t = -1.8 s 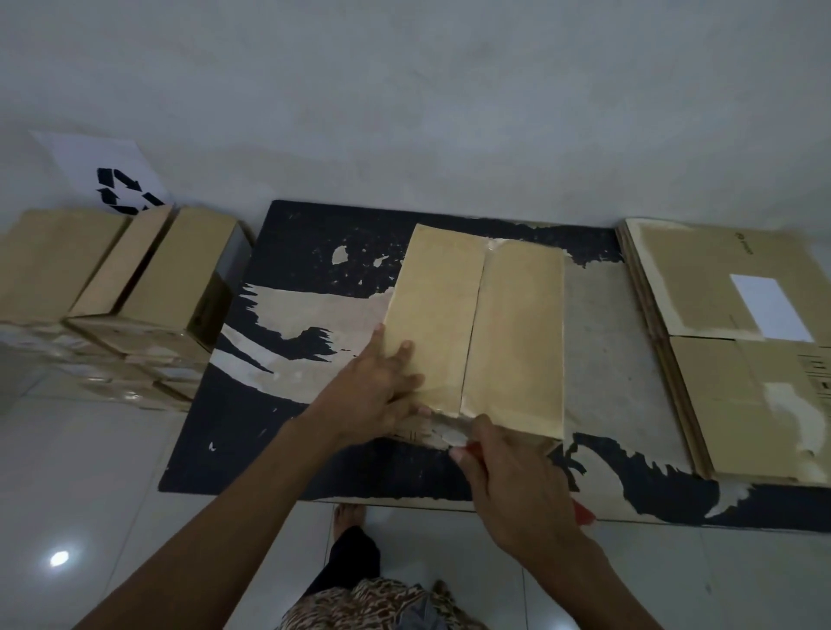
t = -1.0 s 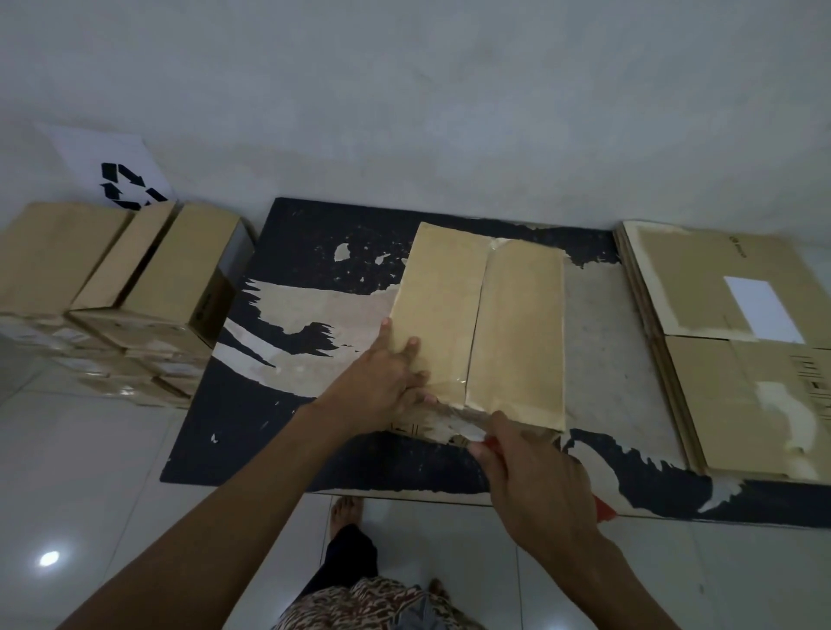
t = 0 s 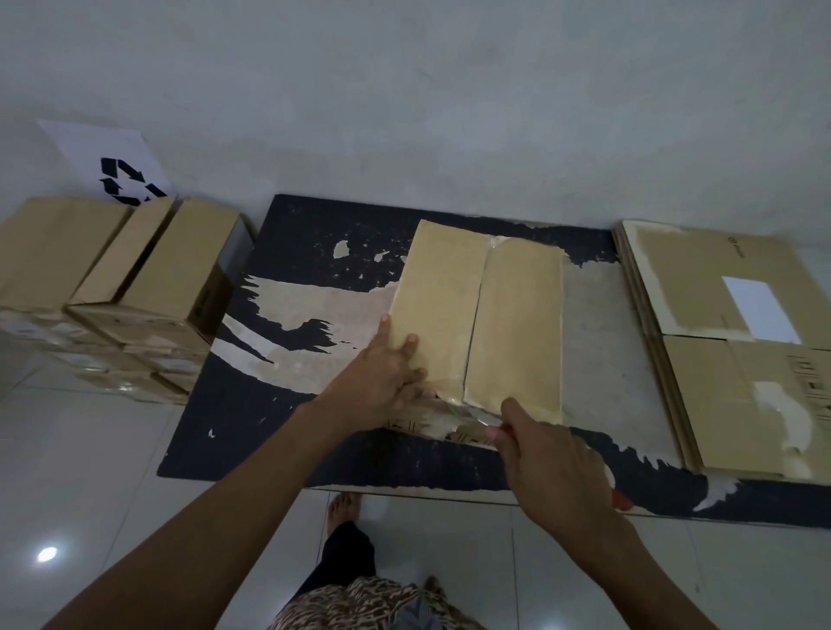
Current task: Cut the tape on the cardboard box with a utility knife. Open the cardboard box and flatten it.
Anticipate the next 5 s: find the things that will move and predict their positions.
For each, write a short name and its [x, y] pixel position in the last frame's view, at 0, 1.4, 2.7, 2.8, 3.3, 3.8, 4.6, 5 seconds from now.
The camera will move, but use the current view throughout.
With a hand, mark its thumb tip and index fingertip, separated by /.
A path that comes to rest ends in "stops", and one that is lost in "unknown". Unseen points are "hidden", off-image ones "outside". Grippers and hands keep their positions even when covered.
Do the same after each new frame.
cardboard box with red-bordered battery mark: [476, 327] [475, 327] [498, 328] [483, 330] [470, 329] [489, 352] [453, 360] [457, 333]
red utility knife: [552, 461] [564, 463] [569, 447] stops
left hand: [425, 385]/[420, 365] [437, 381]/[439, 376] [382, 339]/[394, 333] [329, 346]/[342, 345] [445, 335]/[452, 306] [471, 454]/[456, 418] [467, 374]/[460, 393] [446, 259]/[443, 215]
right hand: [491, 423]/[503, 430] [522, 428]/[539, 444] [574, 365]/[575, 367] [580, 339]/[576, 335] [485, 363]/[505, 355] [599, 381]/[602, 402] [521, 376]/[552, 332] [517, 350]/[536, 311]

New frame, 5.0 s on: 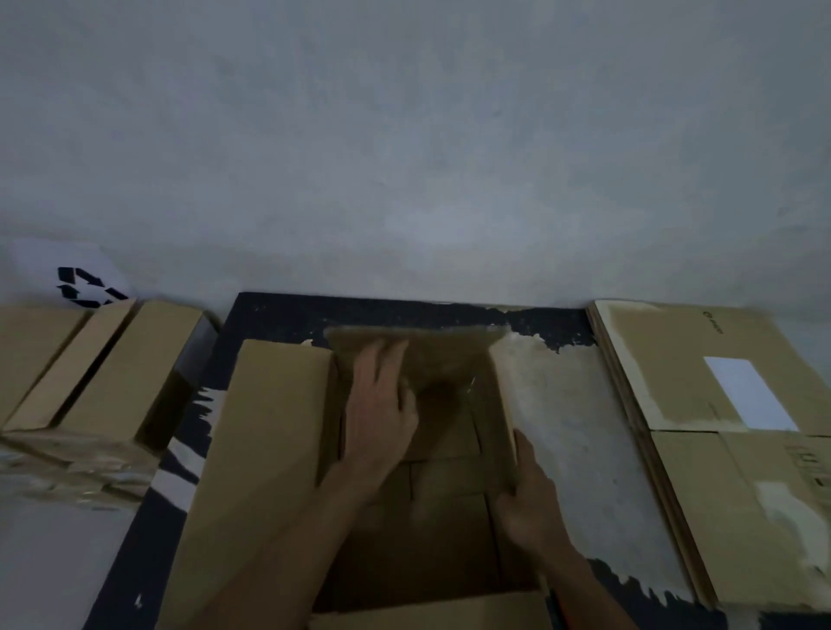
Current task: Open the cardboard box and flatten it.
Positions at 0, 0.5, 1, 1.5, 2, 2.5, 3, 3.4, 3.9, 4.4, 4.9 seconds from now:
cardboard box with red-bordered battery mark: [418, 468] [416, 475] [413, 469] [438, 424] [425, 426] [429, 417] [424, 402] [421, 389] [418, 388] [414, 393] [407, 392]
left hand: [402, 384]/[396, 338] [430, 357]/[420, 351] [522, 457]/[524, 452] [371, 384]/[389, 377] [388, 393]/[395, 373] [386, 383]/[376, 360] [376, 366]/[374, 348] [382, 349]/[370, 329] [370, 354]/[371, 330] [369, 338]/[372, 332] [281, 373]/[282, 355]
right hand: [488, 480]/[507, 430] [497, 483]/[518, 428] [578, 455]/[563, 451] [527, 419]/[507, 429] [429, 423]/[435, 355] [511, 433]/[557, 446] [506, 434]/[481, 458] [465, 425]/[466, 431] [437, 295]/[467, 305] [424, 249]/[416, 276] [522, 353]/[524, 319]

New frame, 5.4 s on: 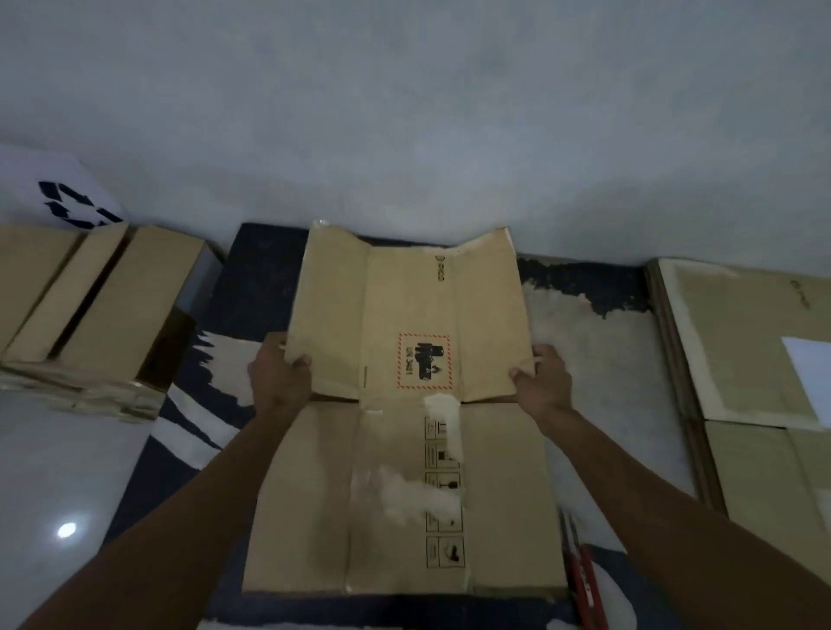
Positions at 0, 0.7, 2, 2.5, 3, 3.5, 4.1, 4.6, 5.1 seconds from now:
left hand: [302, 357]/[288, 343] [415, 446]/[393, 404] [394, 306]/[380, 288] [397, 290]/[385, 263] [407, 378]/[387, 344] [397, 377]/[385, 351] [394, 499]/[379, 457] [381, 527]/[356, 477] [364, 515]/[269, 473]
right hand: [517, 371]/[527, 353] [442, 434]/[454, 397] [408, 292]/[416, 264] [411, 290]/[434, 261] [412, 288]/[431, 260] [426, 443]/[446, 402] [428, 489]/[445, 447] [418, 518]/[438, 469] [481, 478]/[538, 442]

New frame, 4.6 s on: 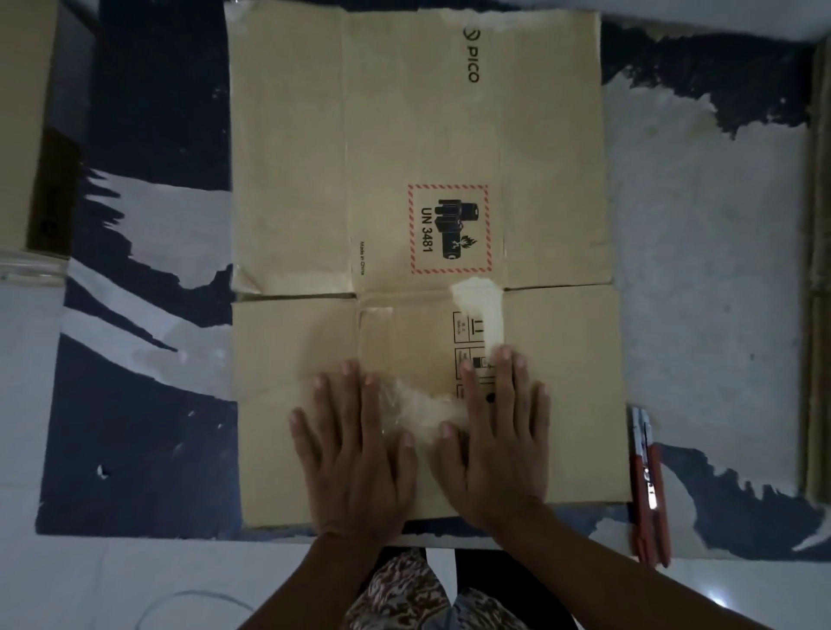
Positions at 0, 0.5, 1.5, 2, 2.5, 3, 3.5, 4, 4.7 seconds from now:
cardboard box with red-bordered battery mark: [426, 279] [422, 289] [671, 316] outside outside outside outside outside outside
left hand: [401, 432]/[362, 375] [379, 424]/[241, 377] [470, 431]/[456, 440] outside outside outside/[824, 347] outside/[802, 336] outside outside
right hand: [448, 421]/[473, 361] [534, 374]/[621, 329] outside outside outside outside outside outside [758, 588]/[732, 569]

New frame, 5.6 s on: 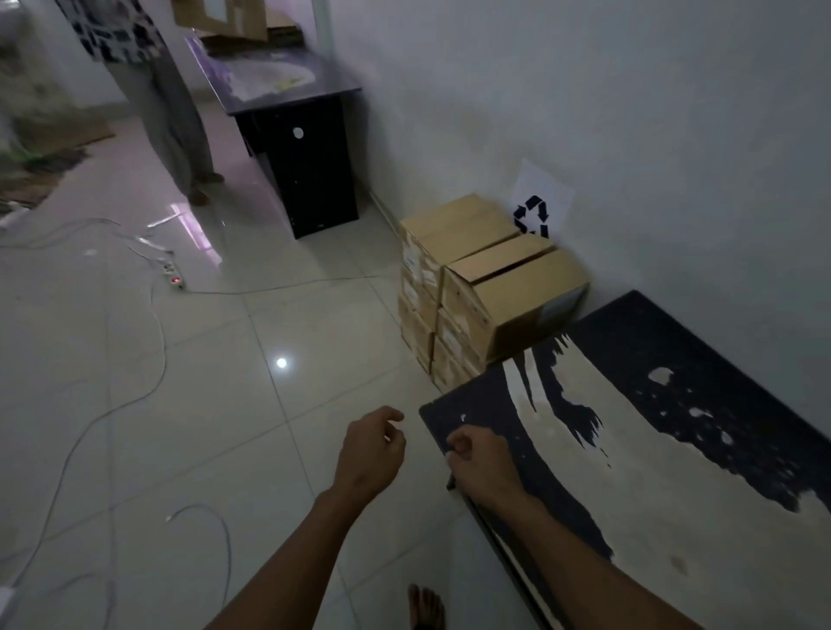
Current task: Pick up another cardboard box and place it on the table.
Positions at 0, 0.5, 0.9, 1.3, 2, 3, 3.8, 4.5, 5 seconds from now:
cardboard box with white label and torn strip: [515, 288] [515, 288] [515, 288] [511, 285] [514, 303] [549, 264] [643, 434] [747, 430] [748, 480]
left hand: [395, 426]/[402, 412] [379, 312]/[386, 309] [417, 274]/[417, 279] [463, 264]/[461, 261] [478, 281]/[473, 265] [494, 149]/[523, 177] [578, 330]/[590, 358] [766, 456]/[778, 372] outside
right hand: [451, 457]/[448, 445] [425, 348]/[424, 342] [448, 313]/[449, 304] [500, 301]/[515, 313] [505, 306]/[521, 324] [524, 276]/[523, 296] [708, 550]/[665, 526] outside/[723, 513] outside

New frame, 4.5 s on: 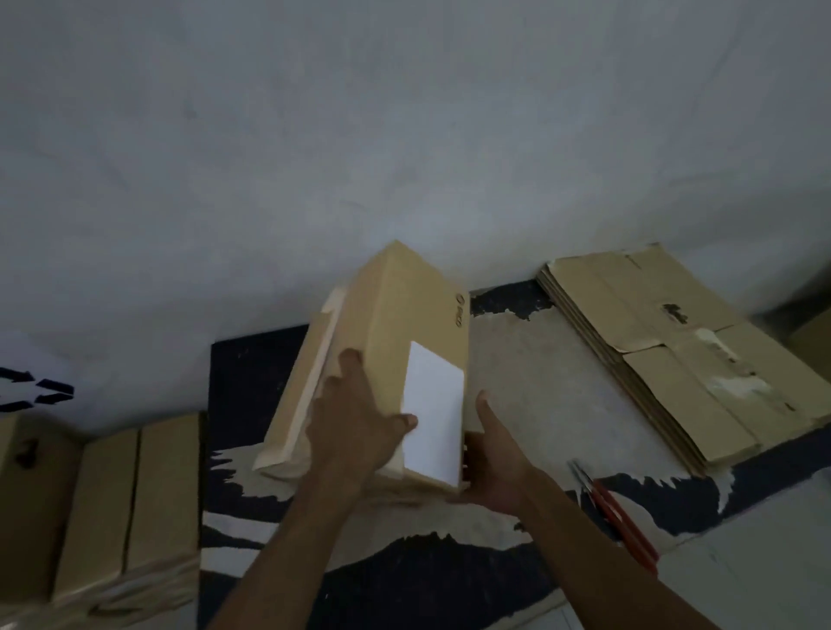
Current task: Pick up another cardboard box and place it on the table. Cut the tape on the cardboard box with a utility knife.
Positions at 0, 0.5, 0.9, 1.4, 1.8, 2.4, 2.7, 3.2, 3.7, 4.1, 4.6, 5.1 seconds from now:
red utility knife: [618, 517] [619, 520] [619, 522] [584, 404] [544, 363] [447, 341] [440, 340] [445, 352] [516, 428] [527, 440] [578, 491] [623, 520]
cardboard box with white label and torn strip: [383, 370] [424, 382] [452, 387] [469, 400] [485, 414] [477, 422] [477, 423] [477, 426] [475, 418] [481, 412] [484, 408] [492, 414]
left hand: [419, 414]/[360, 353] [524, 425]/[494, 379] [510, 380]/[484, 367] [470, 404]/[428, 384] [454, 413]/[431, 413] [428, 355]/[401, 329] [427, 354]/[400, 330] [418, 354]/[399, 330] [414, 357]/[402, 344] [491, 434]/[466, 400] [492, 436]/[470, 404] [546, 504]/[488, 442]
right hand: [479, 392]/[435, 433] [509, 419]/[503, 438] [583, 490]/[595, 476] [566, 369]/[561, 381] [521, 328]/[504, 337] [447, 343]/[450, 340] [439, 342]/[443, 336] [449, 354]/[448, 348] [528, 429]/[523, 428] [535, 445]/[531, 438] [600, 518]/[586, 498] [596, 501]/[588, 506]

